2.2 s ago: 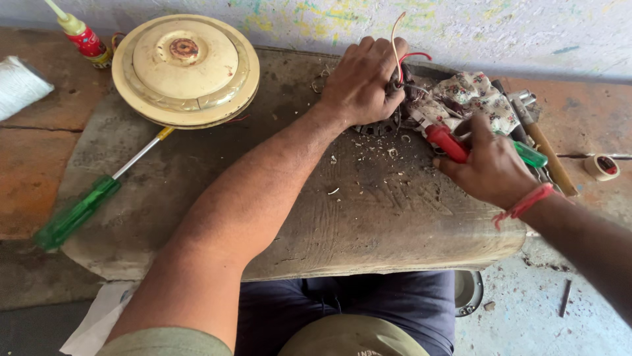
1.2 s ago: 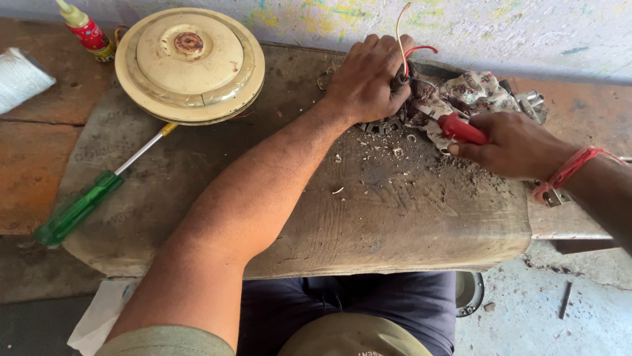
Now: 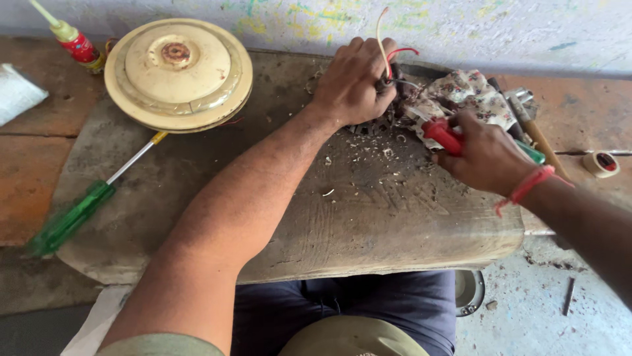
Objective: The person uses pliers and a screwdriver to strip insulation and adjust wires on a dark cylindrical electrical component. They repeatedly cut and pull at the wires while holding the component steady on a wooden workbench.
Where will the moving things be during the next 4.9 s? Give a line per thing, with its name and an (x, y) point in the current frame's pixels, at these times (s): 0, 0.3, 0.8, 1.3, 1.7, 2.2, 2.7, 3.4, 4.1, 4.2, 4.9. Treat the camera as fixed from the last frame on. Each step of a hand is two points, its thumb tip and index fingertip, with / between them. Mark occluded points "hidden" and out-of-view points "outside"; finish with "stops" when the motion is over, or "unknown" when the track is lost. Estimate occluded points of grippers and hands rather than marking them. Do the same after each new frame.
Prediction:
red-handled cutting pliers: (444, 137) (451, 133) (456, 126) (450, 129) (450, 129) (456, 116) (452, 126) (449, 131) (451, 136) (452, 137) (442, 133)
left hand: (388, 82)/(388, 61) (388, 85)/(393, 45) (388, 82)/(390, 43) (388, 81)/(390, 42) (385, 85)/(392, 45) (387, 86)/(396, 45) (383, 85)/(395, 45) (391, 83)/(397, 56) (389, 84)/(390, 67) (393, 87)/(393, 59) (389, 87)/(394, 58)
right hand: (442, 158)/(452, 137) (449, 157)/(461, 159) (450, 143)/(454, 146) (446, 152)/(457, 157) (447, 150)/(458, 149) (453, 139)/(461, 131) (446, 148)/(460, 138) (447, 159)/(447, 137) (453, 152)/(469, 126) (450, 159)/(468, 150) (446, 159)/(452, 144)

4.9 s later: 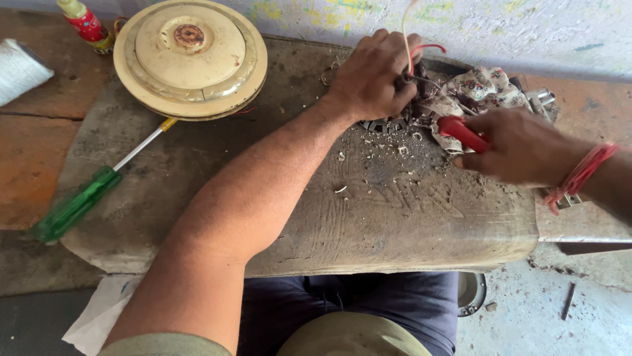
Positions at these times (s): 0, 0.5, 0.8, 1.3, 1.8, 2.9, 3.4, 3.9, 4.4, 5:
red-handled cutting pliers: (462, 133) (461, 139) (455, 137) (462, 136) (452, 132) (467, 159) stops
dark motor stator with wires: (397, 103) (397, 104) (399, 105) (397, 107) (394, 103) (396, 97) (389, 91) stops
green-handled screwdriver: (542, 156) (542, 156) (542, 156) (542, 156) (542, 156) (508, 129) (531, 63) (487, 71) (501, 70) (484, 80)
left hand: (407, 83)/(414, 54) (411, 83)/(419, 44) (407, 86)/(420, 43) (412, 92)/(421, 44) (408, 82)/(411, 41) (396, 67)/(393, 64) (385, 58)/(388, 55) (385, 55)/(384, 50) stops
right hand: (463, 161)/(469, 145) (450, 168)/(469, 159) (443, 163)/(464, 159) (459, 159)/(470, 151) (464, 153)/(470, 133) (496, 129)/(495, 129) (522, 58)/(521, 59) (456, 71)/(453, 63) (462, 78)/(462, 66) (440, 83)/(451, 92)

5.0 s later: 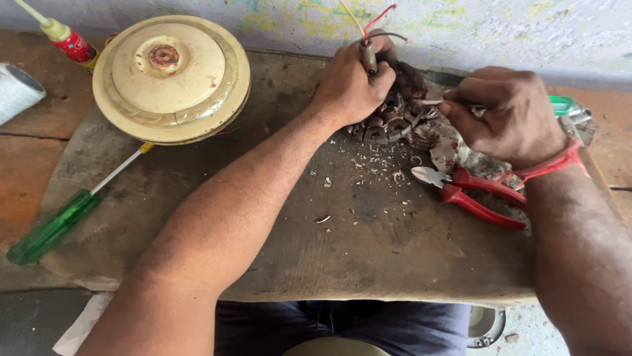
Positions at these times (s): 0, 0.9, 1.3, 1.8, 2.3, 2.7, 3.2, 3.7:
dark motor stator with wires: (387, 106) (390, 109) (392, 112) (395, 116) (397, 119) (395, 117) (395, 114) (398, 112)
green-handled screwdriver: (494, 104) (493, 111) (496, 119) (473, 138) (459, 142) (452, 137) (452, 137) (452, 129)
left hand: (382, 68)/(388, 62) (384, 71)/(391, 64) (393, 79)/(397, 71) (396, 80)/(397, 70) (400, 89)/(397, 77) (394, 81)/(398, 69) (393, 78)/(392, 65) (400, 75)/(393, 49)
right hand: (446, 103)/(459, 113) (448, 109)/(450, 102) (451, 119)/(451, 116) (440, 123)/(441, 130) (435, 127)/(436, 121) (430, 127)/(433, 119) (429, 125)/(435, 122) (439, 122)/(442, 120)

